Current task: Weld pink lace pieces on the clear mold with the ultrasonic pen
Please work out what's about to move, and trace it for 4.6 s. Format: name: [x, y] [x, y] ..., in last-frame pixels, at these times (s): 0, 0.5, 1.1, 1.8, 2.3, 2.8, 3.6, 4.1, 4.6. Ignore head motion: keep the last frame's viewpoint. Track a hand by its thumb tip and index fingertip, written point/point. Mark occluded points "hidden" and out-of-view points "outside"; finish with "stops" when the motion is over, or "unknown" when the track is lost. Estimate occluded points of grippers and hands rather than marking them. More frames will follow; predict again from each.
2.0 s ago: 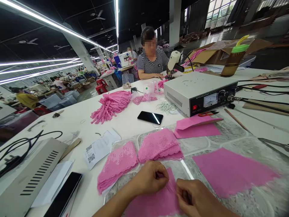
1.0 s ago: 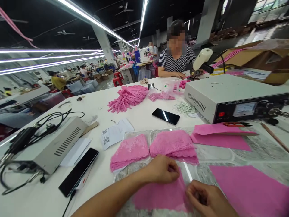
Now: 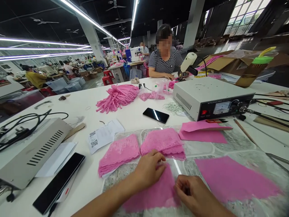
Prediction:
pink lace piece: [153, 192] [157, 172] [157, 172] [157, 172] [157, 172] hidden hidden hidden hidden
left hand: [162, 167]/[165, 165] [151, 193]/[159, 185] [220, 193]/[229, 177] [224, 200]/[235, 184] [256, 201]/[263, 185] [261, 200]/[273, 186] [263, 196]/[266, 181] [258, 197]/[265, 182] [261, 200]/[276, 185]
right hand: [176, 189]/[183, 197] [184, 197]/[195, 209] outside/[284, 180] outside/[282, 181] outside [286, 189]/[273, 174] outside/[286, 185] outside/[278, 180] outside

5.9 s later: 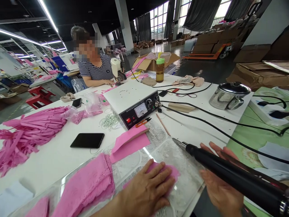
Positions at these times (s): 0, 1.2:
right hand: [204, 166]/[220, 148] [241, 164]/[230, 160]

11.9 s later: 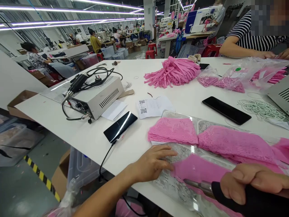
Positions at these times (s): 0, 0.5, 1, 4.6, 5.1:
black ultrasonic welding pen: hidden hidden [243, 195] [254, 180] outside
left hand: [163, 163]/[172, 171] [174, 171]/[172, 173] [170, 172]/[173, 175] [159, 166]/[173, 174] [194, 171]/[197, 167]

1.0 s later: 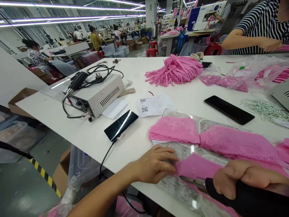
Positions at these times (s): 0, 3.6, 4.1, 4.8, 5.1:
black ultrasonic welding pen: [246, 196] [261, 182] outside hidden hidden
left hand: [171, 171]/[174, 174] [160, 165]/[174, 173] [195, 171]/[198, 167] [236, 205]/[243, 191] [224, 198]/[241, 196]
right hand: [257, 181]/[241, 182] [261, 180]/[246, 171] outside/[281, 152] unknown

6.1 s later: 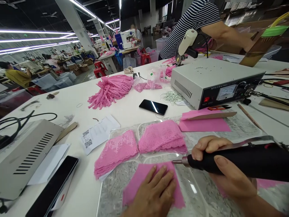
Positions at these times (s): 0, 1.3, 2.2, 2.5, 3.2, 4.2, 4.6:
black ultrasonic welding pen: [235, 162] hidden [244, 196] [242, 196] [208, 164] [195, 162] [190, 163]
left hand: [172, 195]/[176, 183] outside/[182, 205] outside/[183, 206] outside/[183, 207] [138, 198]/[142, 181] [142, 201]/[143, 183] [141, 200]/[143, 183]

